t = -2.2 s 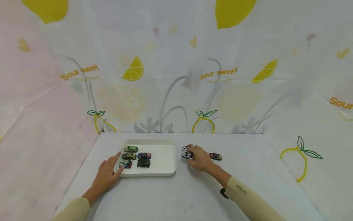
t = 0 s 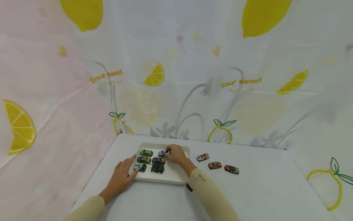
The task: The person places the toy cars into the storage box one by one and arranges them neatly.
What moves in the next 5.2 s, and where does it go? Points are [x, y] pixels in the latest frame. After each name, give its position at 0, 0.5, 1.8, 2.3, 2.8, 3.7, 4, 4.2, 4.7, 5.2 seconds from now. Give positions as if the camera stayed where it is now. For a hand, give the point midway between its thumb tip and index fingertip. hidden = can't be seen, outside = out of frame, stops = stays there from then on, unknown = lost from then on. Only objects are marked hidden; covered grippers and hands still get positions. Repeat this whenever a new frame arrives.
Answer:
right hand: [162, 154] [160, 154] [162, 152] [177, 147] [206, 154] [227, 163] [231, 164] [232, 165] [229, 171] [229, 170]

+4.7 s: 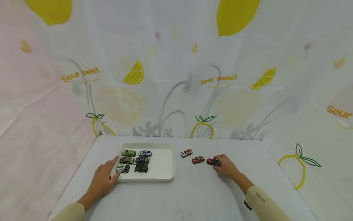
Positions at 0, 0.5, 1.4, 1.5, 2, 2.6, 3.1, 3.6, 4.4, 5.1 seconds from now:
red and black toy car: [213, 162] [213, 161] [201, 153] [198, 151] [184, 152] [166, 159] [161, 165] stops
right hand: [211, 164] [211, 164] [198, 156] [194, 155] [180, 155] [163, 161] [159, 166] [157, 168] [157, 168] [160, 159]

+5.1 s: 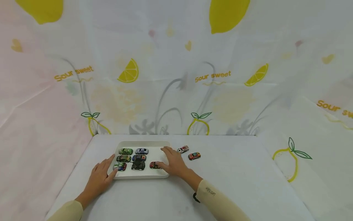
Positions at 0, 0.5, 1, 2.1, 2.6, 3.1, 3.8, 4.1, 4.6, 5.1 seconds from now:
right hand: [156, 157] [191, 145] [198, 147] [201, 150] [194, 152] [188, 155] [186, 165] [186, 162] [186, 164] [187, 165]

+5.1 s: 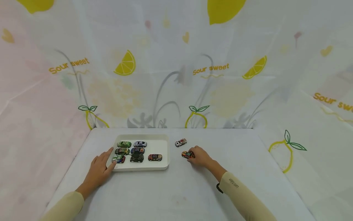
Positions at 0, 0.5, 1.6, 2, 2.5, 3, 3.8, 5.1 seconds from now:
orange toy car: [188, 155] [188, 155] [177, 146] [164, 145] [157, 145] [155, 146] [155, 149] [155, 150]
right hand: [185, 158] [185, 157] [174, 148] [162, 146] [154, 147] [152, 148] [152, 150] [159, 138]

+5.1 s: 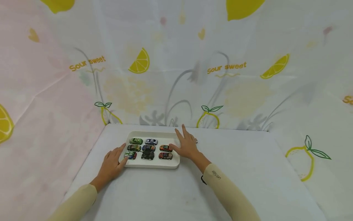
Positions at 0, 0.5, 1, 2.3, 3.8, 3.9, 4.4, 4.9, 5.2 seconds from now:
white and red toy car: [192, 142] [192, 142] [192, 142] [192, 142] [188, 147] [189, 147] [186, 137] [172, 137] [167, 138]
right hand: [170, 136] [186, 135] [194, 138] [197, 142] [187, 150] [187, 150] [183, 139] [169, 139] [164, 139]

